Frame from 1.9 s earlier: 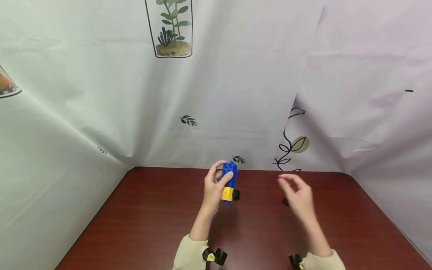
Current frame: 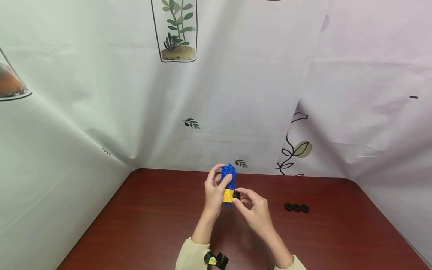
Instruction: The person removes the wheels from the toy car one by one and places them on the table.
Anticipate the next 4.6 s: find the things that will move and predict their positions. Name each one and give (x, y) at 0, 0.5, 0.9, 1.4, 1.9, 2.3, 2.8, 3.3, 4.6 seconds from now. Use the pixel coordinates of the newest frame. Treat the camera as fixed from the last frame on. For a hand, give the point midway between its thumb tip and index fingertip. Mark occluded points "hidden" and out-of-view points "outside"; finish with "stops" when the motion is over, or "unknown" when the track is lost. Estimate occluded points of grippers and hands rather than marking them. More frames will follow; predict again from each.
blue and yellow toy car body: (229, 185) (228, 184) (229, 184) (229, 183) (229, 183) (218, 179) (220, 180) (221, 180) (216, 179)
black toy wheel: (237, 196) (237, 196) (238, 195) (237, 194) (237, 194) (239, 195) (250, 191) (286, 189) (281, 200)
left hand: (225, 171) (224, 171) (224, 170) (223, 170) (223, 170) (213, 167) (214, 167) (215, 167) (208, 167)
right hand: (231, 197) (231, 196) (231, 196) (231, 195) (231, 195) (234, 197) (246, 194) (283, 190) (279, 201)

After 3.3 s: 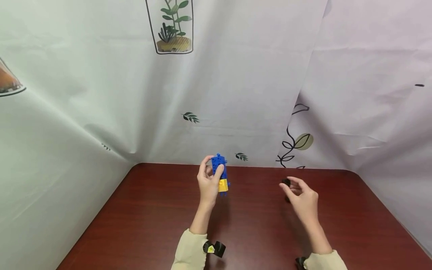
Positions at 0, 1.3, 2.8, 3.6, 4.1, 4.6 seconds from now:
blue and yellow toy car body: (221, 175) (216, 174) (220, 175) (227, 179) (229, 181) (243, 186)
black toy wheel: (286, 183) (281, 194) (281, 198) stops
left hand: (214, 162) (207, 162) (214, 162) (219, 166) (217, 172) (234, 181)
right hand: (284, 184) (279, 195) (280, 199) (254, 191) (235, 191) (250, 190)

